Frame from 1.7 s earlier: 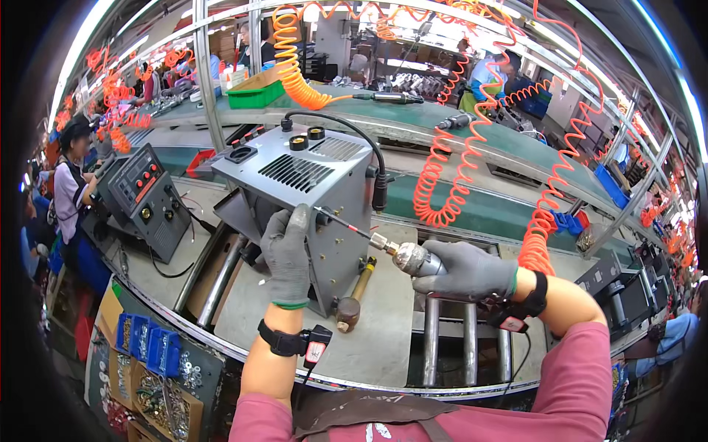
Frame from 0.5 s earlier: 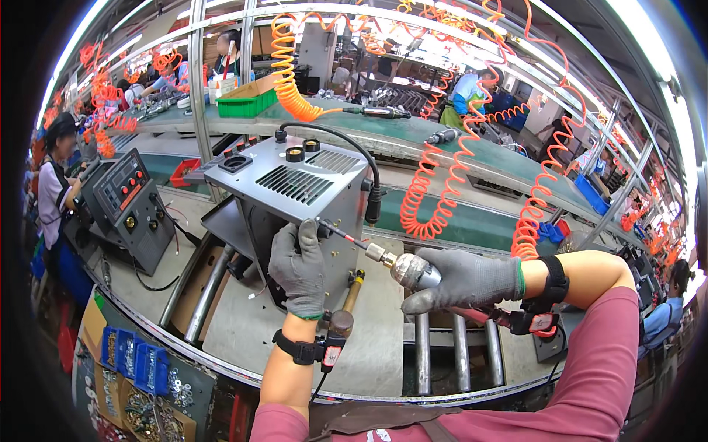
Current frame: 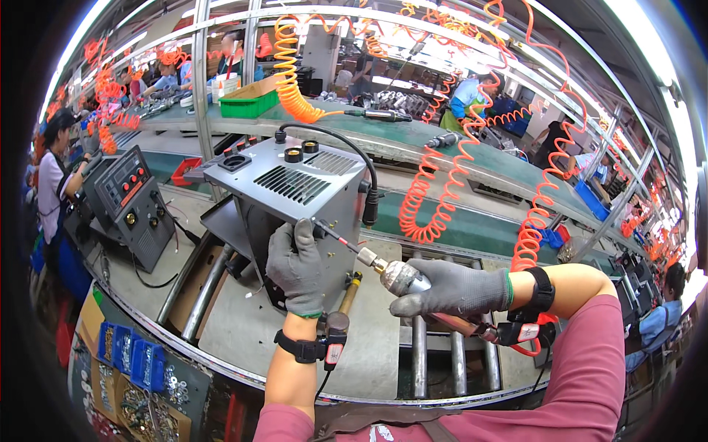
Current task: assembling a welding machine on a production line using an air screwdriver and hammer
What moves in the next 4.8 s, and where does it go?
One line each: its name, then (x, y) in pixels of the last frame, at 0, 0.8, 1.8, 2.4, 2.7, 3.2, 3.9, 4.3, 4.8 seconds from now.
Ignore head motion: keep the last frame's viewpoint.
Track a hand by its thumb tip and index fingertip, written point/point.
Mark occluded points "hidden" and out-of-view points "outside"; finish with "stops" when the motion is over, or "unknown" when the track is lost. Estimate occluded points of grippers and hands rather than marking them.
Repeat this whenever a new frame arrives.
air screwdriver: (412, 282) (410, 277) (392, 273) (370, 265) (366, 263) (366, 256) (369, 263) (382, 288) (375, 312)
left hand: (303, 221)/(297, 229) (325, 261)/(298, 243) (261, 234)/(256, 229) (267, 211)/(269, 217) (264, 210)/(267, 215) (266, 210)/(268, 214) (258, 210)/(267, 212) (251, 215)/(260, 213) (260, 238)/(279, 233)
right hand: (391, 309)/(398, 293) (404, 283)/(405, 296) (385, 281)/(391, 293) (348, 294)/(367, 284) (345, 294)/(363, 284) (343, 295)/(358, 269) (355, 298)/(359, 279) (383, 294)/(372, 307) (388, 336)/(360, 330)

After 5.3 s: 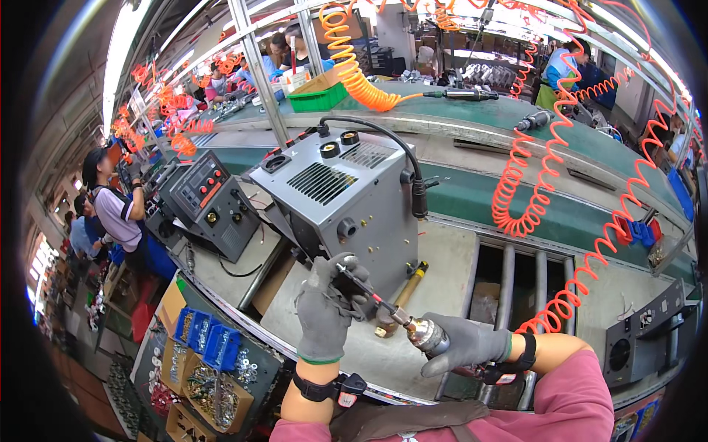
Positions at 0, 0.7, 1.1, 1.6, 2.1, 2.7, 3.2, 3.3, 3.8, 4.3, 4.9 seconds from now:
air screwdriver: (433, 338) (422, 375) (420, 362) (412, 343) (401, 315) (415, 313) (433, 332) (428, 341) (434, 367) (405, 347) (468, 263)
left hand: (320, 257)/(349, 254) (380, 312)/(383, 319) (369, 315)/(372, 319) (315, 290)/(315, 276) (314, 222)/(331, 218) (333, 225)/(347, 222) (339, 262)/(339, 247) (345, 265)/(363, 260) (361, 334)/(355, 330) (411, 319)/(416, 323) (325, 238)/(309, 228)
right hand: (422, 373)/(414, 339) (420, 397)/(412, 374) (426, 384)/(415, 366) (405, 374)/(400, 339) (380, 344)/(392, 313) (393, 342)/(407, 315) (412, 362)/(425, 328) (409, 370)/(423, 336) (438, 361)/(428, 369) (399, 346)/(397, 338) (457, 297)/(471, 265)

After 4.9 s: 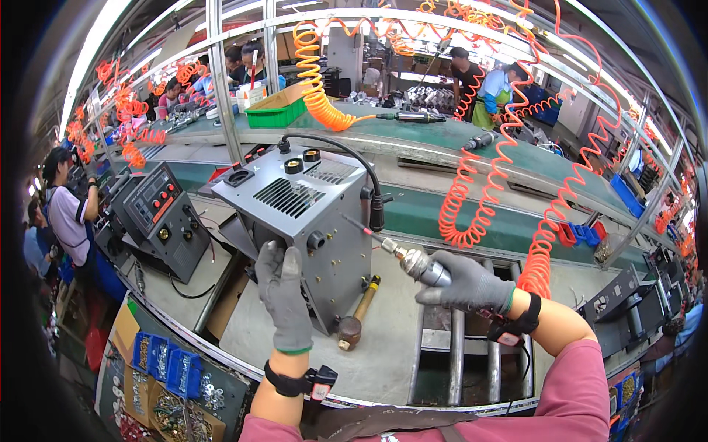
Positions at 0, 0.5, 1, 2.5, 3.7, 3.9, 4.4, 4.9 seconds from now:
air screwdriver: (426, 269) (425, 251) (427, 247) (432, 239) (444, 265) (447, 290) (446, 221) (434, 221)
left hand: (292, 252)/(273, 243) (301, 233)/(299, 228) (300, 235)/(301, 229) (304, 231)/(307, 233) (315, 253)/(326, 247) (323, 237)/(342, 241) (320, 340)/(320, 339) (311, 321)/(308, 322)
right hand: (421, 299)/(428, 271) (420, 279)/(426, 253) (425, 267)/(421, 257) (426, 261)/(437, 253) (438, 291)/(440, 275) (452, 322)/(449, 295) (444, 240)/(449, 232) (439, 238)/(429, 221)

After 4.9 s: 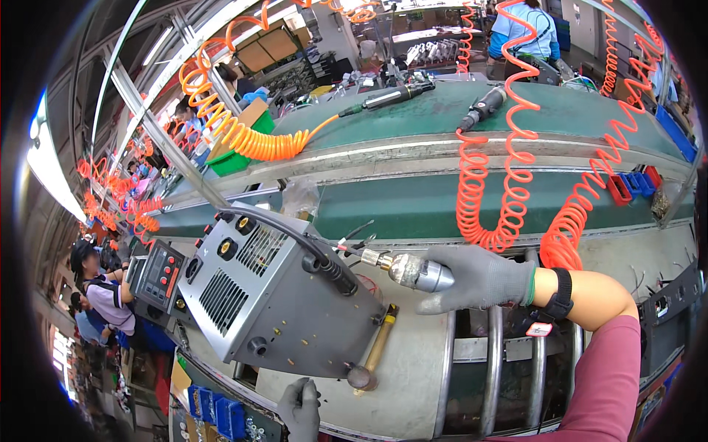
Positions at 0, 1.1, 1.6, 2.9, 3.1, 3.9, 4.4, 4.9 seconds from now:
air screwdriver: (423, 274) (423, 274) (424, 274) (425, 278) (421, 285) (376, 254) (448, 262) (422, 270)
black cable with plug: (301, 239) (301, 239) (301, 239) (301, 239) (301, 239) (301, 239) (301, 239) (277, 257)
left hand: (310, 384)/(311, 382) (206, 367)/(214, 344) (205, 359)/(215, 339) (213, 352)/(209, 330) (217, 353)/(215, 331) (229, 349)/(215, 329) (250, 344)/(245, 287) (285, 282)/(278, 251)
right hand: (422, 311)/(421, 266) (425, 308)/(406, 264) (424, 309)/(410, 265) (421, 315)/(426, 271) (408, 328)/(422, 281) (370, 299)/(405, 261) (435, 304)/(452, 267) (420, 308)/(423, 263)

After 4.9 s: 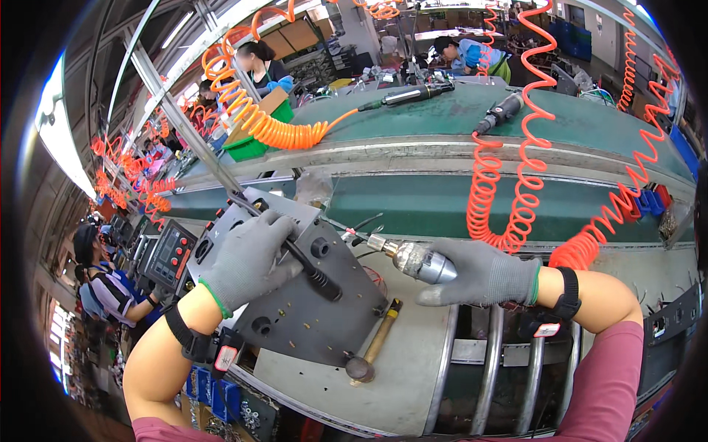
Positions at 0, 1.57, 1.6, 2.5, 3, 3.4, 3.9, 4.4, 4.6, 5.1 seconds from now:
black cable with plug: (288, 243) (286, 244) (286, 244) (293, 246) (296, 249) (298, 251) (290, 245) (289, 260) stops
left hand: (294, 267)/(289, 237) (290, 266)/(295, 229) (290, 266)/(295, 229) (292, 264)/(302, 212) (293, 265)/(309, 216) (292, 260)/(312, 222) (288, 266)/(297, 220) (309, 240)/(309, 205) stops
right hand: (422, 302)/(428, 260) (414, 301)/(422, 261) (414, 301)/(422, 261) (413, 303)/(424, 264) (417, 299)/(429, 267) (415, 296)/(423, 275) (414, 297)/(437, 264) (419, 302)/(420, 263) (416, 300)/(404, 253) (416, 303)/(412, 265)

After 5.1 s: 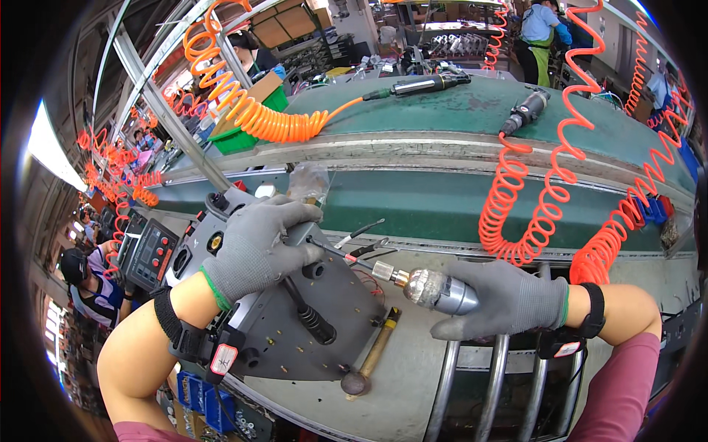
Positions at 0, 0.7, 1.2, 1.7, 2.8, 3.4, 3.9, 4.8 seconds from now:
air screwdriver: (444, 293) (443, 288) (444, 271) (436, 284) (420, 279) (407, 281) (415, 281) (417, 285)
black cable with plug: (287, 281) (287, 280) (288, 277) (281, 271) (273, 276) (281, 279) (283, 279) (287, 276)
left hand: (312, 254)/(312, 216) (315, 253)/(313, 218) (312, 248)/(311, 215) (303, 251)/(308, 217) (295, 249)/(299, 206) (305, 254)/(306, 207) (306, 253)/(307, 206) (310, 253)/(314, 228)
right hand: (440, 337)/(433, 288) (438, 331)/(440, 281) (447, 315)/(462, 266) (433, 331)/(441, 279) (416, 321)/(408, 278) (402, 320)/(400, 280) (415, 322)/(424, 276) (414, 325)/(417, 273)

